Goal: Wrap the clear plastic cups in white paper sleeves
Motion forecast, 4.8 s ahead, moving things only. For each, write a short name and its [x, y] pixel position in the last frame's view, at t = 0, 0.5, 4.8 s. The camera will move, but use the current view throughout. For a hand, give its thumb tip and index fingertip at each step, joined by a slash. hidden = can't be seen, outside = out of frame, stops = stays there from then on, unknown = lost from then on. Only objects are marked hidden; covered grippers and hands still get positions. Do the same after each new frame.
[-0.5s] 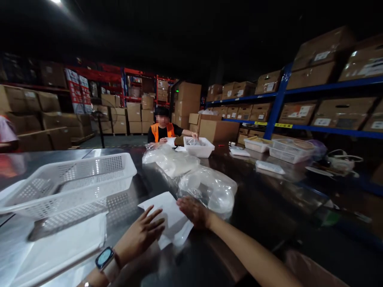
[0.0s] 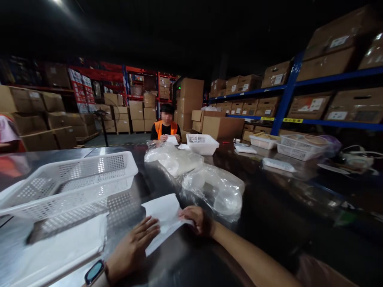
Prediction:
left hand: [147, 238]/[162, 232] [147, 219]/[152, 228] [78, 222]/[87, 220]
right hand: [184, 227]/[177, 216] [184, 203]/[183, 214] [199, 186]/[196, 178]

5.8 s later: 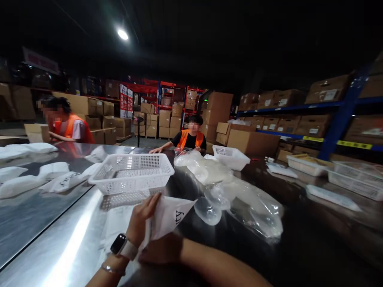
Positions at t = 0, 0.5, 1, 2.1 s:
white paper sleeve: [168, 217] [191, 240] [180, 228] [174, 222]
clear plastic cup: [208, 210] [214, 199] [216, 196] [214, 199]
left hand: [147, 205]/[159, 193] [183, 241]/[199, 234] [166, 228]/[179, 221] [176, 237]/[179, 218]

